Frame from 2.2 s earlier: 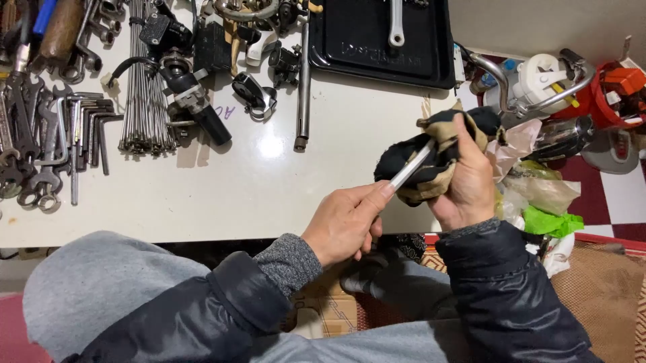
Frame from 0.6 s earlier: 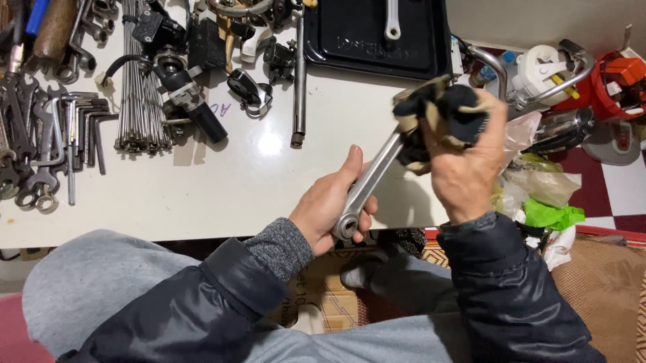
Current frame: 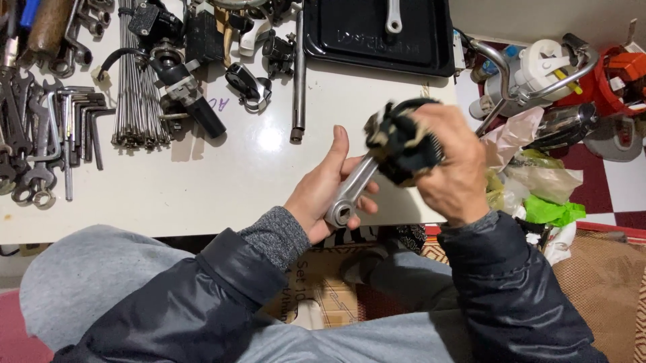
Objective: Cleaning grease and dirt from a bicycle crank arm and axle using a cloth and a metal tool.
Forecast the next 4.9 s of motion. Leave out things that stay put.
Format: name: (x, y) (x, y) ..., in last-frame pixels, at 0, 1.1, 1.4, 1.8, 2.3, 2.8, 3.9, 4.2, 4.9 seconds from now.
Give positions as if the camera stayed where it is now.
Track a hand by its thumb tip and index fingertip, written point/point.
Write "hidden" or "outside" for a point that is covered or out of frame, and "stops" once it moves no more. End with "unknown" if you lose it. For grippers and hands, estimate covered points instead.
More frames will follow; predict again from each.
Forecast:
silver bicycle crank arm: (365, 170) (365, 165) (330, 107) (357, 99) (378, 118) (380, 176) (395, 172) (395, 170) (365, 151)
black and tan cloth: (404, 141) (420, 138) (399, 165) (368, 185) (429, 146) (441, 148) (443, 148) (430, 140) (436, 106)
left hand: (332, 127)/(378, 158) (353, 135)/(373, 164) (334, 120)/(330, 108) (361, 130)/(356, 99) (285, 108)/(380, 95) (381, 189)/(395, 159) (397, 175)/(398, 163) (394, 182)/(391, 148) (364, 129)/(383, 131)
right hand: (385, 151)/(398, 124) (408, 133)/(422, 122) (398, 162)/(391, 137) (359, 188)/(362, 163) (412, 153)/(426, 118) (431, 161)/(442, 122) (439, 125)/(448, 113) (452, 101)/(439, 106) (446, 68)/(435, 56)

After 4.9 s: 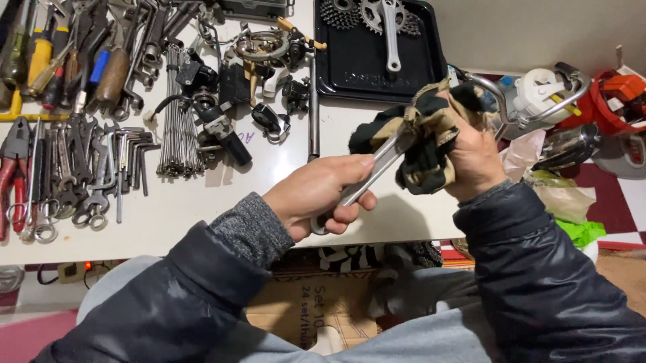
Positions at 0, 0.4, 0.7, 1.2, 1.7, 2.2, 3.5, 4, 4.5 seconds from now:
silver bicycle crank arm: (367, 177) (361, 194) (362, 186) (355, 194) (330, 191) (356, 194) (354, 193) stops
black and tan cloth: (424, 137) (397, 149) (385, 148) (387, 151) (392, 172) (379, 166) (393, 149) (391, 160) (383, 162)
left hand: (364, 159)/(382, 161) (356, 176)/(370, 178) (359, 184)/(364, 184) (347, 186)/(362, 190) (329, 181)/(341, 192) (360, 193)/(361, 211) (358, 181)/(369, 188) (354, 191)/(363, 189) (356, 201)/(362, 192)
right hand: (426, 108)/(417, 99) (383, 128)/(388, 127) (374, 130)/(382, 133) (378, 137)/(381, 136) (367, 163)/(371, 150) (366, 152)/(376, 153) (396, 134)/(399, 121) (374, 137)/(383, 137) (366, 157)/(372, 150)

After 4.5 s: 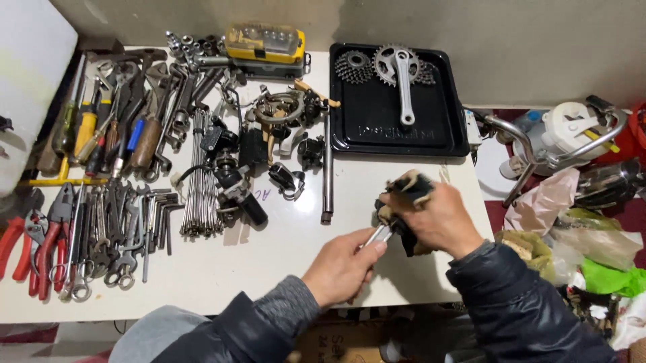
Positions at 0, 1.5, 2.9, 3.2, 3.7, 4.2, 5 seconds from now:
silver bicycle crank arm: (373, 242) (366, 232) (360, 229) (368, 230) (376, 239) (366, 237) (370, 223)
black and tan cloth: (404, 208) (409, 202) (404, 194) (409, 194) (410, 192) (407, 192) (385, 222)
left hand: (378, 247)/(385, 236) (366, 234)/(373, 226) (369, 230)/(367, 207) (384, 236)/(376, 217) (393, 252)/(385, 229) (372, 221)/(382, 221) (345, 199)/(375, 226)
right hand: (386, 203)/(393, 196) (376, 193)/(390, 189) (381, 175)/(395, 174) (417, 159)/(412, 176) (398, 167)/(403, 175) (400, 171)/(401, 164) (369, 212)/(383, 202)

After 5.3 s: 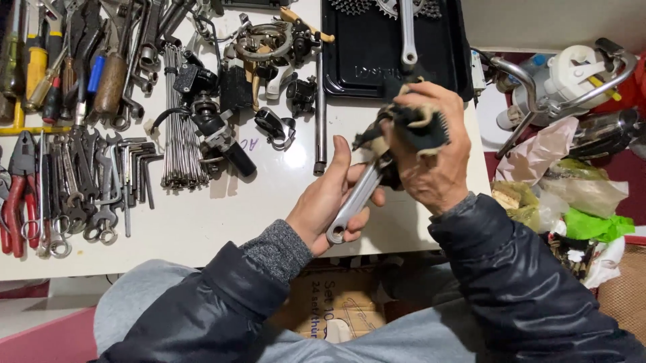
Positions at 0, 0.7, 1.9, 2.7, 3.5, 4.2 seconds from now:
silver bicycle crank arm: (368, 179) (339, 155) (339, 143) (349, 143) (371, 165) (389, 172)
black and tan cloth: (406, 135) (408, 137) (406, 158) (399, 172) (395, 152) (401, 145)
left hand: (332, 133)/(385, 177) (371, 156)/(361, 167) (353, 168)/(353, 152) (368, 163)/(359, 155) (380, 168)/(381, 187) (395, 177)/(393, 174)
right hand: (385, 119)/(394, 99) (447, 91)/(404, 86) (458, 140)/(449, 136) (426, 152)/(412, 144) (400, 151)/(404, 131) (400, 132)/(407, 108)

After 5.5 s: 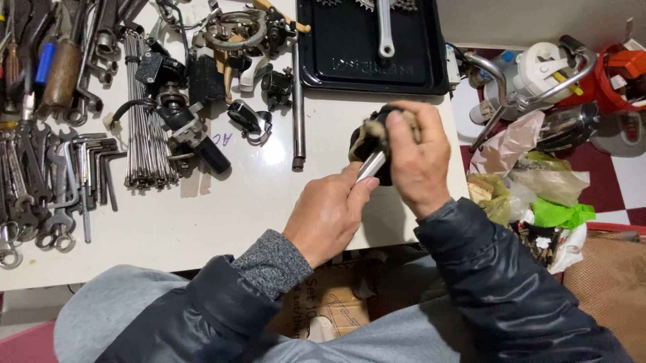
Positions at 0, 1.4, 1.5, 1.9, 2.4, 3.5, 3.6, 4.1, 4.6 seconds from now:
silver bicycle crank arm: (365, 171) (357, 153) (366, 150) (371, 168) (369, 159) (360, 161) (364, 159) (361, 150) (353, 153)
black and tan cloth: (380, 141) (414, 154) (418, 140) (400, 126) (399, 132) (364, 149) (375, 138) (361, 150) (355, 157)
left hand: (372, 178)/(361, 164) (337, 149)/(339, 174) (346, 154)/(346, 174) (358, 168)/(370, 187) (356, 160)/(376, 172) (333, 150)/(354, 173) (338, 146)/(361, 175) (317, 134)/(353, 170) (311, 137)/(348, 174)
right hand: (384, 116)/(380, 106) (411, 127)/(411, 100) (424, 99)/(423, 88) (406, 106)/(414, 86) (429, 91)/(423, 97) (360, 153)/(378, 121) (380, 130)/(397, 105) (352, 153)/(376, 110) (345, 176)/(378, 121)

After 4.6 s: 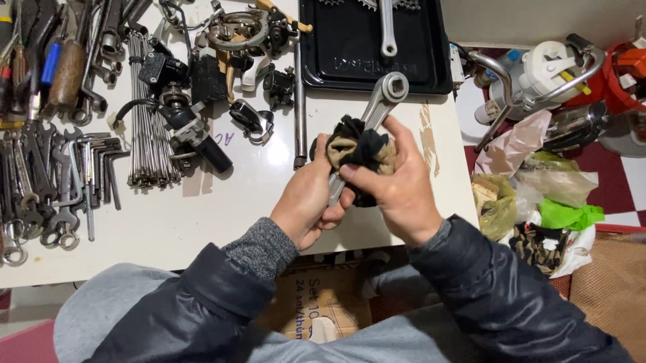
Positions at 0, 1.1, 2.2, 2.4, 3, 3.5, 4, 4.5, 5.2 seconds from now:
silver bicycle crank arm: (355, 151) (357, 157) (364, 155) (369, 158) (377, 147) (346, 156) (350, 131) (367, 139) (368, 141)
black and tan cloth: (357, 155) (371, 145) (387, 133) (398, 136) (379, 147) (374, 154) (457, 98) (372, 144) (382, 136)
left hand: (314, 136)/(351, 173) (334, 144)/(354, 180) (353, 158)/(352, 189) (359, 161)/(352, 190) (350, 157)/(348, 180) (361, 151)/(335, 168) (309, 153)/(318, 164) (345, 170)/(347, 171) (330, 138)/(351, 168)
right hand: (348, 174)/(380, 120) (374, 139)/(379, 113) (394, 113)/(408, 97) (430, 91)/(421, 92) (351, 158)/(366, 127) (374, 175)/(342, 135) (438, 93)/(478, 57) (366, 133)/(367, 112) (371, 136)/(382, 105)

